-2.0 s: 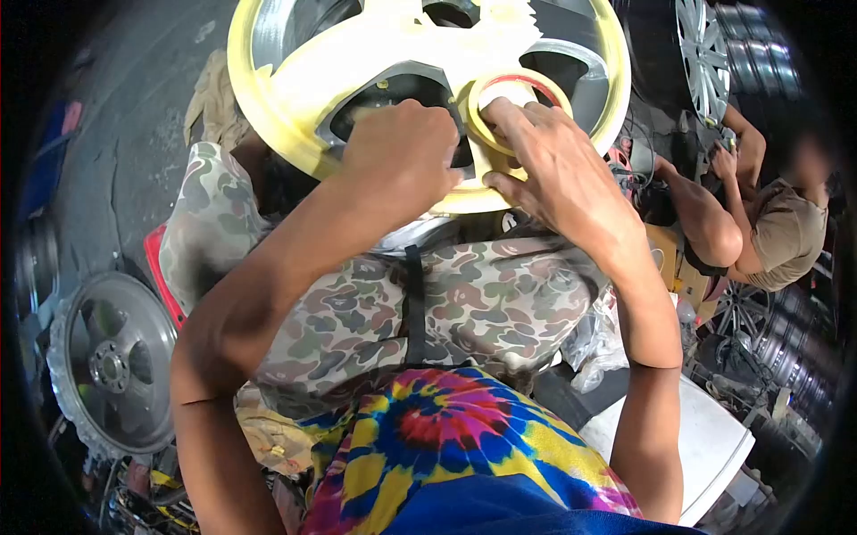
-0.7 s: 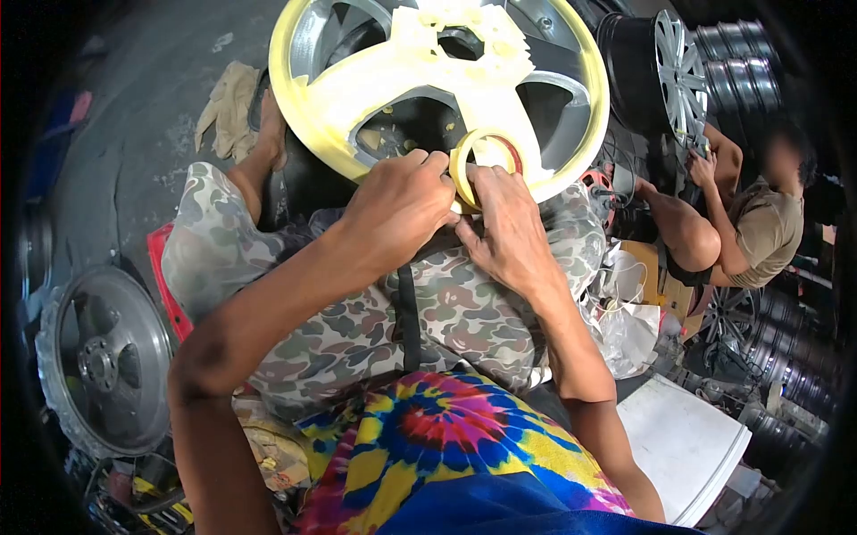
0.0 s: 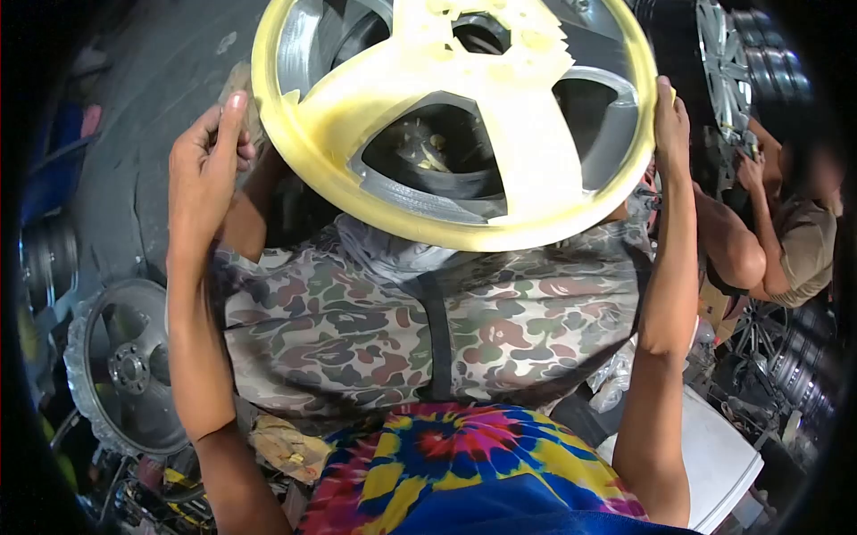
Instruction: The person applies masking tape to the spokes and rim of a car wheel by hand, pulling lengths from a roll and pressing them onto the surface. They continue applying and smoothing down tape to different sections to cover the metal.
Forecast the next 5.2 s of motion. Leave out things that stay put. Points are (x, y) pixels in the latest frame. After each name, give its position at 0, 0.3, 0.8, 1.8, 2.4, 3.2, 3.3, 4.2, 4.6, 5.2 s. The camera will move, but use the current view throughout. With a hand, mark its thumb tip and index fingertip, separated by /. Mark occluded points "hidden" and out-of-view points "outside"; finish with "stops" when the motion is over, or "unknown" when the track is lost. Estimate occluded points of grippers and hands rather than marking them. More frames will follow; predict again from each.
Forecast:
silver car wheel partly covered in yellow tape: (458, 87) (459, 97) (457, 67) (451, 80) (471, 85) stops
narrow yellow masking tape roll: hidden hidden hidden (553, 323) (500, 314) (508, 311) (503, 318) (478, 315) (484, 297) (639, 272)
left hand: (241, 92)/(253, 132) (274, 87)/(296, 136) (251, 55)/(269, 92) (412, 33)/(394, 52) (479, 333)/(474, 298) (482, 309)/(467, 287) (483, 305)/(469, 284) (489, 257)/(472, 239) (490, 262)/(478, 221) (479, 192)/(459, 183)
right hand: (659, 79)/(654, 96) (647, 81)/(637, 89) (638, 89)/(623, 93) (540, 352)/(530, 338) (482, 347)/(481, 335) (474, 340)/(492, 331) (474, 344)/(490, 335) (477, 327)/(456, 321) (481, 297)/(468, 293) (591, 285)/(600, 275)

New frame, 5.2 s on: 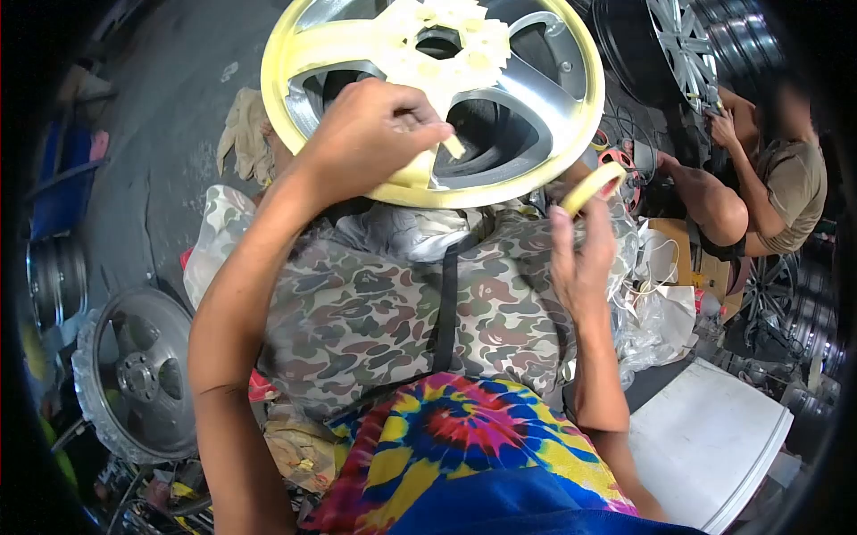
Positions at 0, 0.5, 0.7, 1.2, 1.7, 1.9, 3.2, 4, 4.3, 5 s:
narrow yellow masking tape roll: (593, 190) (513, 168) (516, 154) (530, 154) (548, 153) (530, 159) (530, 239) (462, 282) (474, 251) (580, 229)
left hand: (444, 134)/(432, 135) (414, 141)/(401, 149) (415, 146)/(402, 150) (433, 156)/(430, 166) (469, 179)/(481, 190) (470, 182)/(477, 199) (447, 239)/(478, 217) (443, 225)/(434, 221) (472, 200)/(460, 178) (433, 145)/(420, 152)
right hand: (555, 208)/(562, 201) (485, 206)/(496, 192) (491, 189)/(503, 177) (520, 182)/(527, 175) (524, 185)/(526, 165) (507, 198)/(513, 175) (526, 263)/(528, 259) (459, 290)/(463, 289) (471, 241)/(473, 259) (577, 230)/(571, 244)

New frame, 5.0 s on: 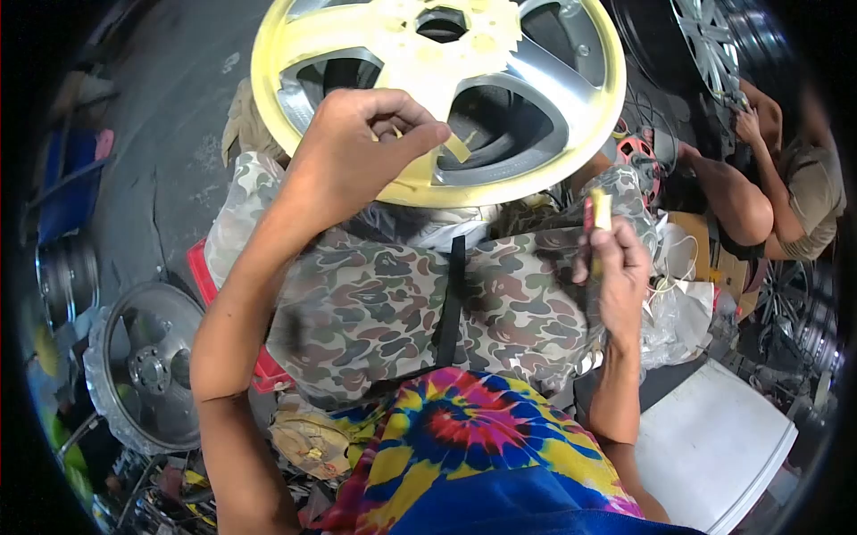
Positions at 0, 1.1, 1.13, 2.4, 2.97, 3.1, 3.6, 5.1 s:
silver car wheel partly covered in yellow tape: (439, 67) (439, 67) (439, 67) (433, 75) (417, 87) (413, 91) (431, 83) (439, 80)
narrow yellow masking tape roll: (597, 225) (477, 125) (478, 126) (492, 131) (643, 102) (622, 90) (488, 127) (485, 123)
left hand: (439, 134)/(426, 142) (437, 176)/(425, 178) (437, 175)/(425, 178) (439, 175)/(415, 172) (395, 207)/(391, 193) (385, 205)/(384, 187) (413, 174)/(406, 171) (444, 178)/(424, 173)
right hand: (594, 226)/(588, 240) (465, 166)/(467, 122) (465, 167)/(466, 122) (478, 176)/(482, 146) (597, 97)/(642, 74) (572, 96)/(622, 64) (468, 176)/(469, 131) (470, 164)/(470, 128)

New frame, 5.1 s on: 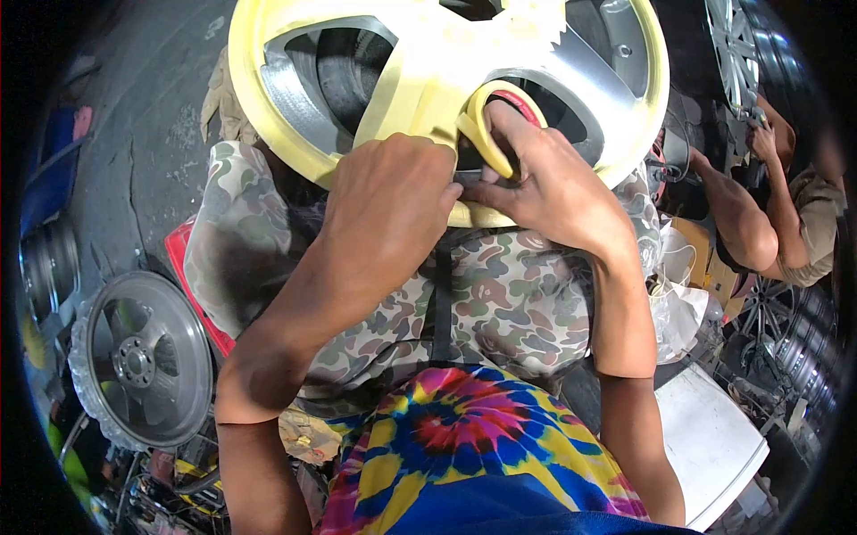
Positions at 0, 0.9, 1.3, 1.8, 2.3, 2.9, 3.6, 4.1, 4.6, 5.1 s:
silver car wheel partly covered in yellow tape: (450, 63) (445, 65) (443, 62) (469, 46) stops
narrow yellow masking tape roll: (506, 128) (495, 161) (614, 191) (512, 270) (497, 290) (507, 260) (537, 231) (531, 234) stops
left hand: (451, 191)/(429, 183) (439, 214)/(431, 181) (429, 228)/(436, 195) (452, 233)/(476, 204) (480, 316)/(479, 292) (513, 216)/(499, 194) (428, 166)/(410, 162) (442, 183)/(420, 176) (446, 185)/(411, 178) (432, 177)/(366, 169)
right hand: (483, 176)/(487, 133) (472, 238)/(478, 178) (527, 232)/(581, 169) (495, 313)/(504, 294) (475, 325)/(486, 302) (501, 246)/(492, 259) (511, 244)/(524, 248) (503, 246)/(518, 249) (503, 246)/(515, 245) (510, 252)/(520, 246)

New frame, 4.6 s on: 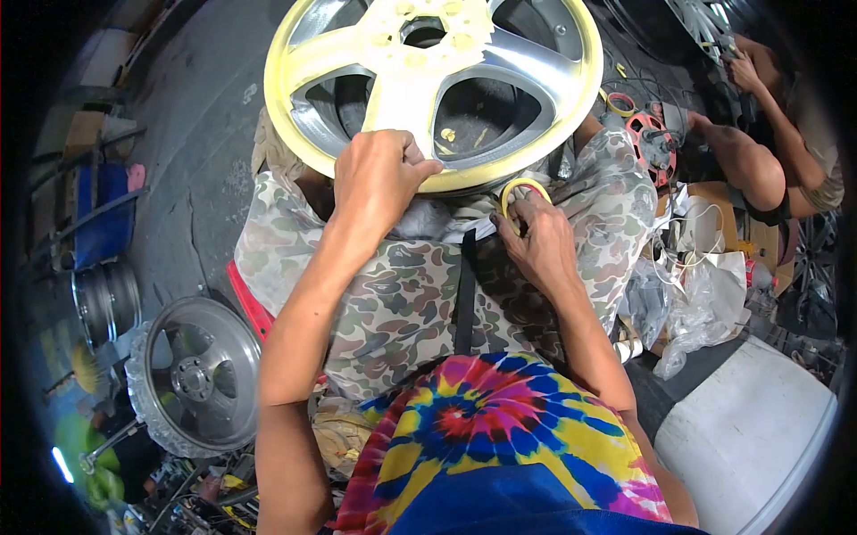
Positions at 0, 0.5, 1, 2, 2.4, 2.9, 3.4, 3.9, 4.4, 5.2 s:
wide yellow masking tape roll: hidden hidden hidden hidden hidden (543, 190) (552, 197) (557, 193) (577, 163) (588, 163)
left hand: (433, 167)/(405, 166) (420, 162)/(371, 164) (427, 167)/(393, 161) (291, 83)/(285, 120) (308, 108)/(327, 139) (272, 47)/(277, 68) (216, 88)/(250, 93) (206, 66)/(241, 57) (238, 48)/(269, 50) (275, 76)/(287, 100)
right hand: (502, 218)/(516, 218) (513, 225)/(523, 220) (526, 204)/(527, 201) (603, 31)/(592, 52) (584, 39)/(579, 53) (580, 117)/(554, 135) (538, 201)/(556, 199) (541, 199)/(566, 198) (568, 162)/(576, 175) (582, 64)/(579, 73)

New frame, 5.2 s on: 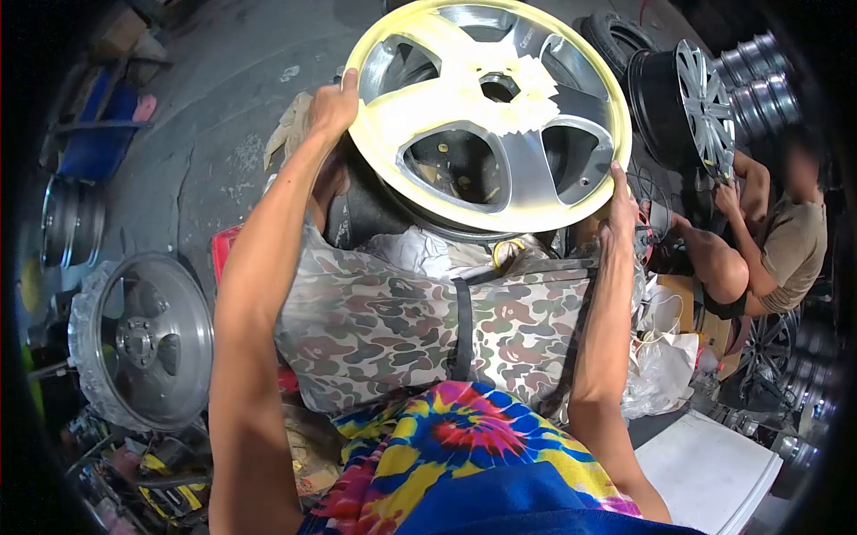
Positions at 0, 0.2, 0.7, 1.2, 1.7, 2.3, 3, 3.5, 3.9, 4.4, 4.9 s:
wide yellow masking tape roll: (590, 241) (596, 242) (617, 245) (522, 283) (502, 323) (511, 314) (526, 303) (522, 304) (525, 307) (516, 312) (535, 331)
left hand: (354, 69)/(348, 97) (351, 61)/(343, 90) (347, 32)/(329, 48) (535, 255)/(531, 217) (520, 184)/(506, 185) (501, 133)/(485, 131) (509, 130)/(500, 116) (513, 163)/(522, 139) (502, 153)/(510, 132) (512, 157)/(523, 132) (512, 200)/(518, 129)
right hand: (613, 163)/(604, 167) (604, 168)/(600, 174) (610, 249)/(615, 239) (519, 300)/(536, 294) (504, 365)/(515, 339) (509, 305)/(499, 307) (525, 289)/(521, 284) (521, 294)/(522, 289) (524, 295)/(523, 290) (517, 308)/(518, 299) (530, 312)/(524, 314)

